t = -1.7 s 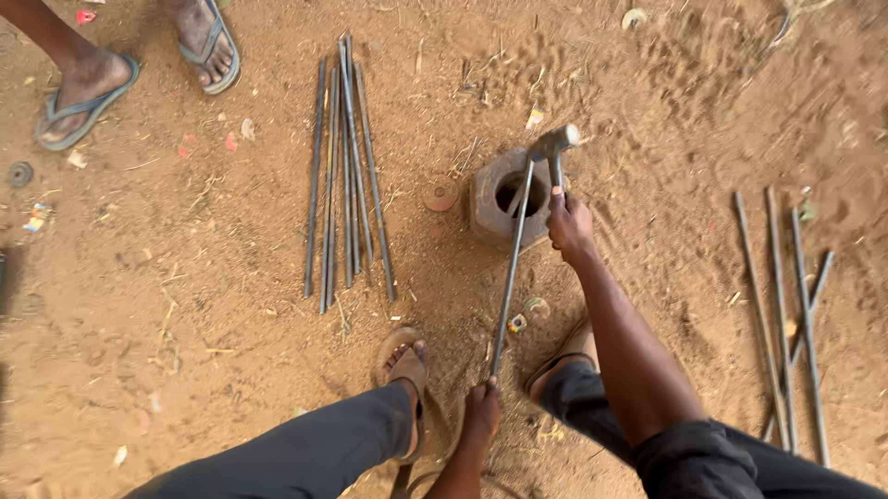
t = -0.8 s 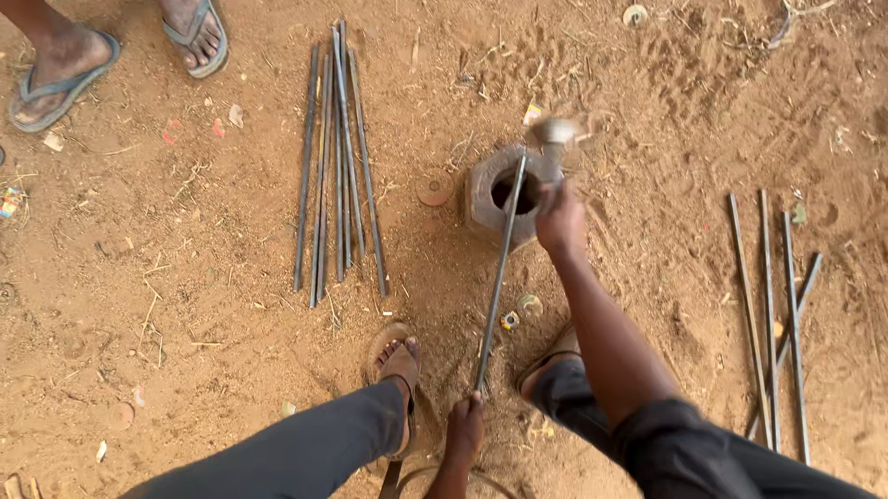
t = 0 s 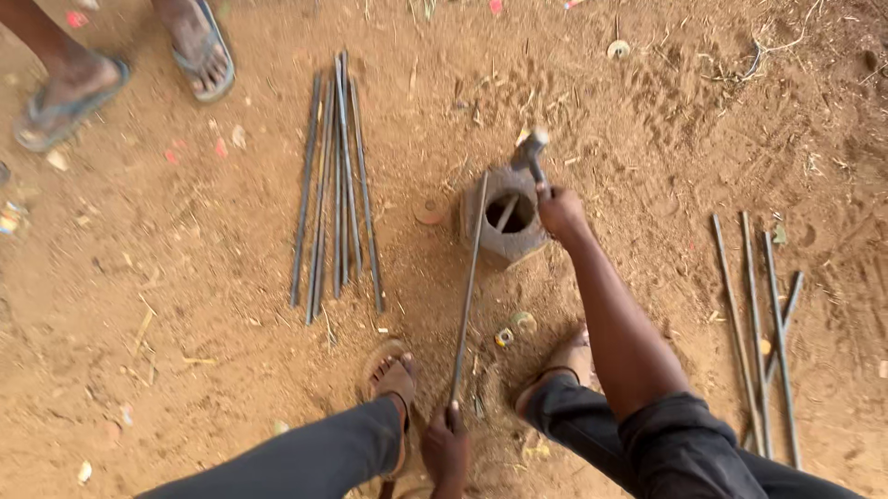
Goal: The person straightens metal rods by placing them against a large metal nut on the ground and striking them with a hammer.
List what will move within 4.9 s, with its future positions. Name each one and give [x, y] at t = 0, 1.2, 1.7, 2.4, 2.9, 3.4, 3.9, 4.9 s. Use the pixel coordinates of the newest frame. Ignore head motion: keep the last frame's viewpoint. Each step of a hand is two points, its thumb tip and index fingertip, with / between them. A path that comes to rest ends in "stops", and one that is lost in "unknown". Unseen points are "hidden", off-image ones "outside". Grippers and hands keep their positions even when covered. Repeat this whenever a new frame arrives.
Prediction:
short steel hammer: [536, 164] [539, 158] [555, 172] [571, 220] [564, 241] [564, 238] [564, 237] [535, 202]
thin metal rod: [470, 288] [488, 297] [490, 293] [552, 171] [556, 161] [556, 154] [560, 159] [511, 236]
left hand: [453, 406]/[455, 420] [466, 405]/[463, 417] [469, 402]/[467, 420] [544, 185]/[568, 200] [547, 169]/[577, 174] [547, 161]/[586, 170] [546, 158]/[566, 186] [486, 351]/[491, 360]
right hand: [544, 186]/[542, 208] [541, 180]/[541, 195] [557, 195]/[548, 212] [564, 252]/[565, 262] [558, 254]/[563, 265] [559, 254]/[562, 266] [559, 258]/[560, 268] [541, 227]/[543, 235]

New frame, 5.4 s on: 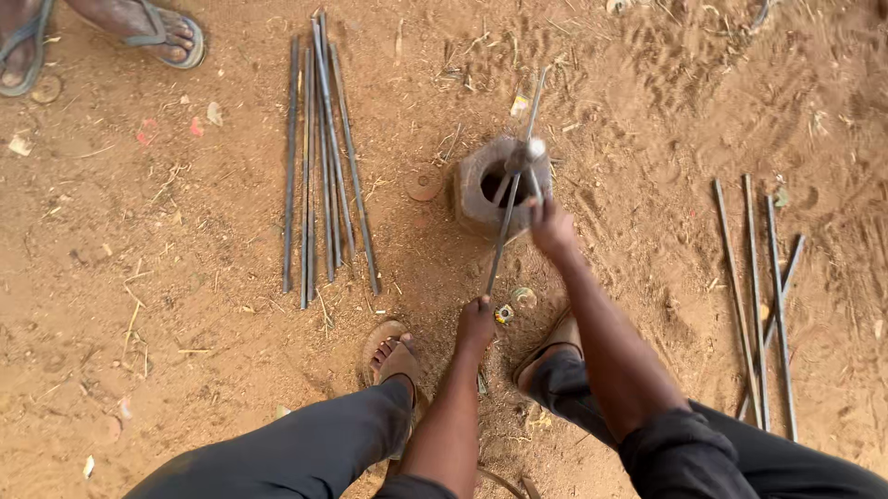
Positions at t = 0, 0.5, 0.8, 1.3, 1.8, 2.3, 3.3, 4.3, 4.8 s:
short steel hammer: [531, 171] [560, 173] [555, 155] [566, 178] [556, 193] [553, 203] [548, 178] [552, 186] [552, 198]
thin metal rod: [513, 191] [527, 133] [523, 140] [523, 133] [536, 138] [543, 113] [512, 150] [517, 140] [512, 145]
left hand: [485, 297]/[495, 312] [503, 240]/[514, 256] [502, 232]/[512, 246] [494, 240]/[505, 258] [528, 163]/[547, 175] [539, 134]/[559, 137] [489, 257]/[499, 273] [497, 240]/[507, 252] [495, 229]/[504, 244]
right hand: [538, 194]/[533, 216] [554, 200]/[550, 209] [553, 201]/[547, 211] [555, 210]/[558, 218] [551, 224]/[553, 236] [547, 229]/[550, 243] [543, 200]/[550, 194] [540, 224]/[548, 219] [549, 228]/[549, 240]

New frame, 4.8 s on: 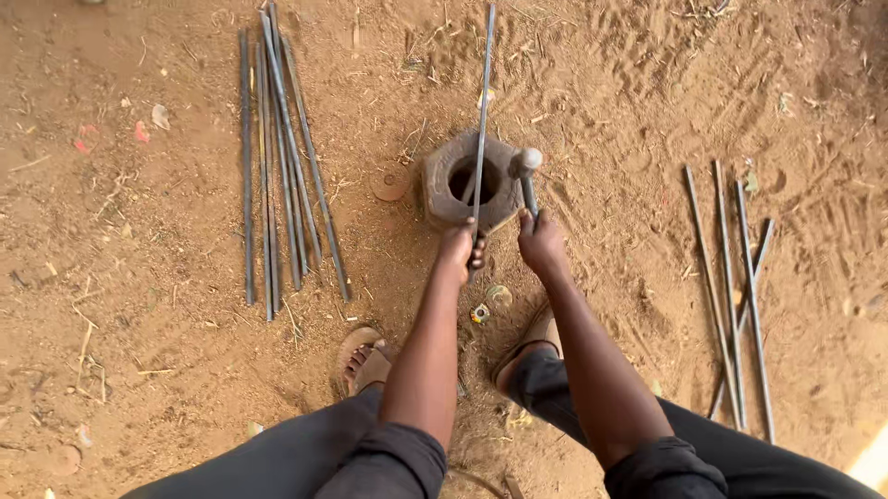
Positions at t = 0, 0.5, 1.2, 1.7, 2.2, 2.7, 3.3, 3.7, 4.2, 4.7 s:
short steel hammer: [527, 183] [531, 185] [530, 185] [529, 185] [527, 185] [523, 149] [521, 147] [527, 173] [525, 182] [522, 180]
thin metal rod: [483, 132] [510, 83] [513, 72] [510, 72] [491, 115] [495, 124] [492, 133] [485, 166] [490, 107] [483, 158]
left hand: [472, 218]/[483, 233] [506, 103]/[531, 112] [498, 81]/[515, 108] [502, 85]/[513, 120] [475, 231]/[483, 237] [472, 235]/[477, 258] [470, 243]/[479, 264] [478, 229]/[489, 244] [487, 127]/[514, 133] [477, 225]/[487, 234]
right hand: [526, 214]/[528, 225] [525, 213]/[529, 226] [526, 216]/[527, 231] [525, 218]/[526, 231] [523, 219]/[522, 230] [519, 184]/[519, 189] [520, 184]/[514, 196] [526, 204]/[528, 215] [520, 207]/[522, 224] [520, 210]/[518, 223]

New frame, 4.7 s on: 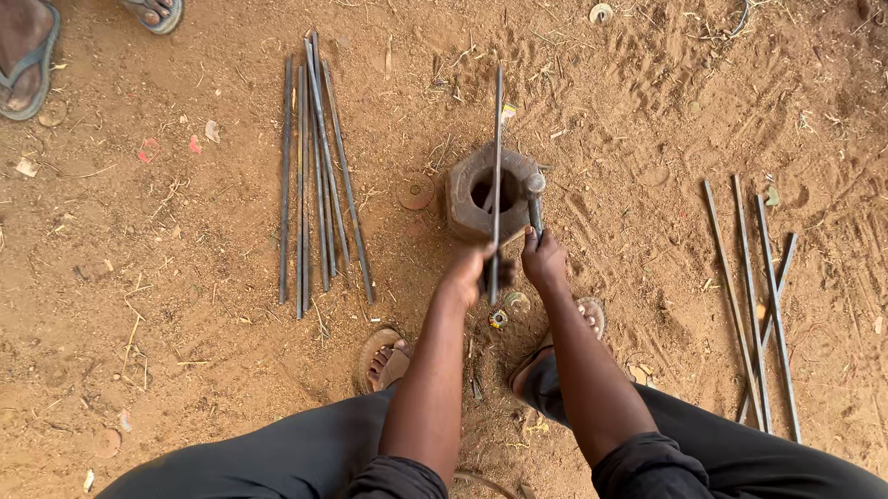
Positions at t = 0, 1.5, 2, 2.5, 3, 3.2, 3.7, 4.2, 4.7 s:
short steel hammer: [534, 204] [545, 183] [547, 193] [540, 194] [571, 130] [548, 165] [535, 180] [556, 207] [548, 211]
thin metal rod: [497, 183] [516, 166] [523, 160] [515, 156] [508, 201] [516, 200] [523, 191] [493, 66] [376, 151]
left hand: [490, 245]/[500, 253] [493, 265]/[499, 277] [519, 166]/[540, 178] [509, 180]/[527, 183] [479, 315]/[491, 331] [483, 307]/[494, 323] [494, 304]/[501, 313] [497, 245]/[496, 269] [416, 142]/[419, 172]
right hand: [532, 232]/[531, 244] [538, 210]/[546, 217] [543, 230]/[548, 233] [547, 226]/[538, 237] [564, 180]/[555, 196] [546, 192]/[547, 194] [537, 208]/[542, 211] [552, 231]/[558, 243] [545, 227]/[550, 235]

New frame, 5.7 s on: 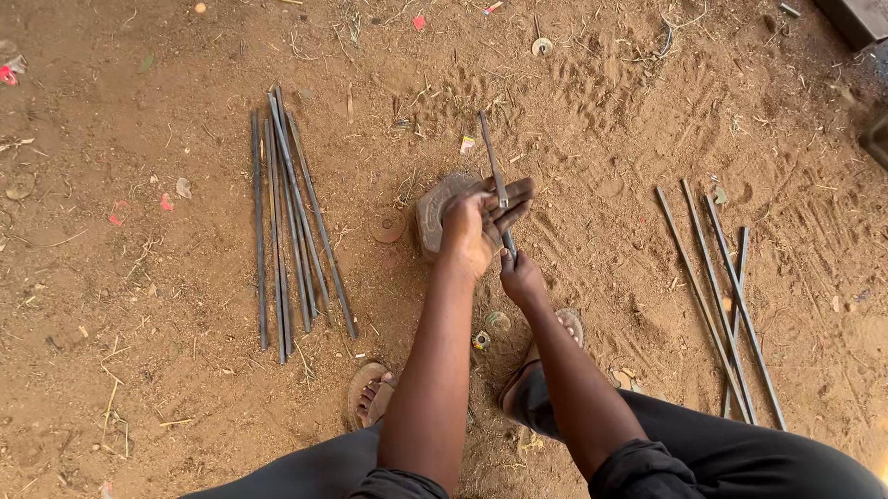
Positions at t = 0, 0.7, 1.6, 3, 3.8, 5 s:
short steel hammer: [508, 240] [506, 240] [508, 243] [502, 222] [494, 196] [501, 240]
thin metal rod: [494, 159] [486, 156] [487, 154] [469, 172] [470, 174] [476, 121]
left hand: [489, 196]/[510, 176] [481, 176]/[511, 172] [478, 163]/[496, 191] [453, 267]/[452, 283] [457, 269]/[467, 282] [477, 161]/[500, 171]
right hand: [505, 250]/[509, 266] [505, 251]/[509, 267] [506, 254]/[508, 270] [508, 252]/[507, 269] [495, 229]/[490, 241] [502, 260]/[503, 275]

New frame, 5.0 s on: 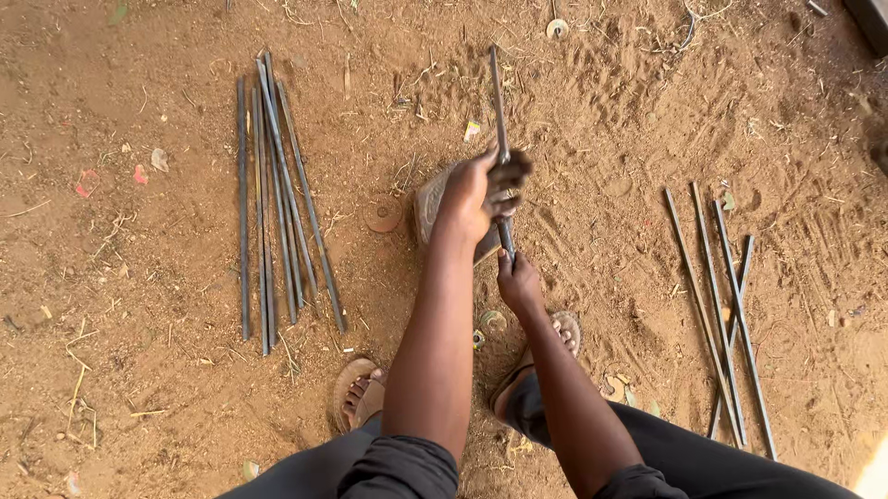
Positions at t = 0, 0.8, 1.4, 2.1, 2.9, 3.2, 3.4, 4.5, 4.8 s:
short steel hammer: [505, 231] [501, 237] [504, 231] [498, 222] [501, 193] [480, 201] [492, 211] [524, 221] [519, 223]
thin metal rod: [499, 105] [502, 111] [476, 149] [462, 153] [465, 153] [467, 149] [471, 147] [497, 86] [498, 72]
left hand: [495, 149]/[519, 163] [505, 150]/[517, 174] [464, 252]/[454, 263] [455, 256]/[461, 273] [450, 253]/[461, 267] [454, 250]/[463, 265] [458, 248]/[465, 265] [499, 122]/[518, 134] [496, 93]/[508, 122]
right hand: [505, 253]/[503, 268] [499, 255]/[500, 273] [503, 258]/[502, 275] [505, 250]/[503, 268] [501, 227]/[493, 247] [489, 235]/[484, 240] [487, 238]/[483, 253] [521, 246]/[518, 263] [519, 250]/[517, 265]

